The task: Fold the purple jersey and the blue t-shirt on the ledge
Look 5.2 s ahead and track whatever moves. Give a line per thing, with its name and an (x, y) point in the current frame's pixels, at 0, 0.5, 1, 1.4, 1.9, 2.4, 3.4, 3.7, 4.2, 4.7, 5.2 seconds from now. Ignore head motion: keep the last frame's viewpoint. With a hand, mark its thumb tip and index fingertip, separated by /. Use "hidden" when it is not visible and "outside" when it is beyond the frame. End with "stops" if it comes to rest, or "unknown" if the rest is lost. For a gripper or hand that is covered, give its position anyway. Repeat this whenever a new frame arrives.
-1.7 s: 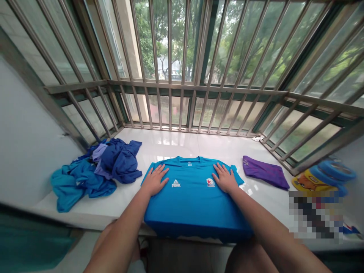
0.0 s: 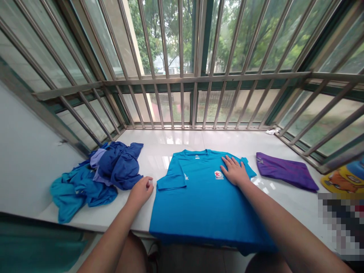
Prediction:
left hand: (153, 184)/(155, 180) (158, 190)/(163, 183) (157, 185)/(160, 184) (155, 186)/(160, 185) (158, 189)/(163, 189) (159, 189)/(164, 187) (160, 187)/(162, 187) stops
right hand: (221, 165)/(222, 157) (221, 165)/(222, 157) (214, 167)/(213, 159) (188, 180)/(185, 180) (181, 161)/(184, 162) (175, 156)/(177, 156) (178, 152)/(179, 154) (173, 158)/(176, 157) (174, 160)/(174, 155) (176, 158)/(173, 150) (169, 155)/(169, 153)

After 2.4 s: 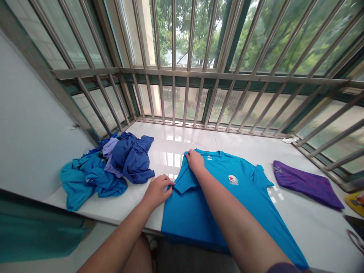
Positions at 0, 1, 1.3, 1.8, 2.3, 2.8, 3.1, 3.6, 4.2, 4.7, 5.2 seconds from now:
right hand: (187, 155)/(189, 154) (190, 151)/(191, 153) (184, 156)/(188, 156) (186, 159)/(186, 153) (188, 156)/(185, 148) (181, 153)/(180, 150) (186, 151)/(184, 150) (185, 158)/(181, 153) (179, 153)/(180, 154) (179, 164)/(183, 153) (182, 159)/(184, 153)

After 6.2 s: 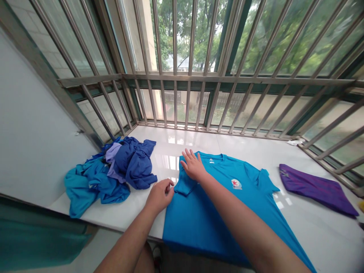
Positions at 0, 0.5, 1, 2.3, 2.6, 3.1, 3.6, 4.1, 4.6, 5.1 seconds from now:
bright blue t-shirt with white logos: (213, 206) (215, 201) (213, 203) (209, 196) (211, 196) (211, 198) (210, 198) (210, 198) (212, 199) (211, 202)
left hand: (171, 189)/(173, 188) (170, 187)/(172, 188) (172, 170)/(175, 170) (230, 160)/(226, 162) (228, 167)/(221, 158) (226, 166)/(224, 161) (225, 170)/(226, 169) (230, 172)/(232, 169) (235, 175)/(235, 175) (236, 160)/(231, 159)
right hand: (181, 162)/(182, 153) (258, 174)/(267, 177) (263, 178)/(268, 177) (236, 171)/(234, 166) (252, 159)/(245, 166) (247, 191)/(245, 180) (246, 180)/(247, 180) (252, 188)/(246, 182) (256, 191)/(250, 185) (253, 190)/(251, 186)

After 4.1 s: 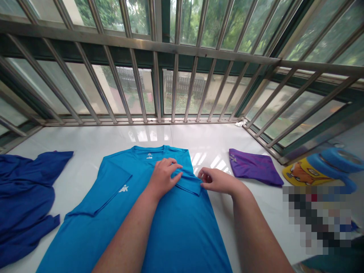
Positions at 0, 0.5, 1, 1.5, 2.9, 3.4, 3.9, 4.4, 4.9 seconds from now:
bright blue t-shirt with white logos: (155, 218) (156, 219) (158, 221) (158, 222) (146, 220) (143, 242) (145, 242) (157, 236) (159, 239)
left hand: (181, 174)/(183, 168) (186, 176)/(186, 176) (190, 154)/(185, 153) (191, 159)/(191, 159) (113, 156)/(101, 159) (63, 222)/(77, 211) (94, 257)/(96, 226) (107, 234)/(106, 209) (104, 235)/(105, 212)
right hand: (204, 187)/(199, 179) (208, 190)/(203, 183) (205, 189)/(203, 185) (202, 184)/(205, 182) (187, 151)/(189, 151) (206, 201)/(200, 192) (195, 228)/(197, 202) (199, 205)/(200, 185) (198, 207)/(200, 187)

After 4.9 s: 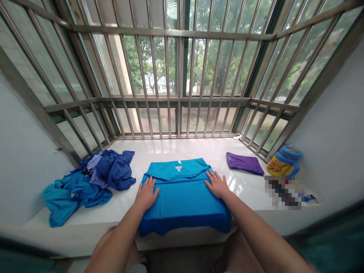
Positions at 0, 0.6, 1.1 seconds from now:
bright blue t-shirt with white logos: (183, 196) (180, 192) (181, 188)
left hand: (157, 187)/(155, 180) (155, 166)/(155, 163) (157, 158)/(153, 158)
right hand: (205, 180)/(206, 172) (199, 159)/(196, 157) (201, 153)/(200, 152)

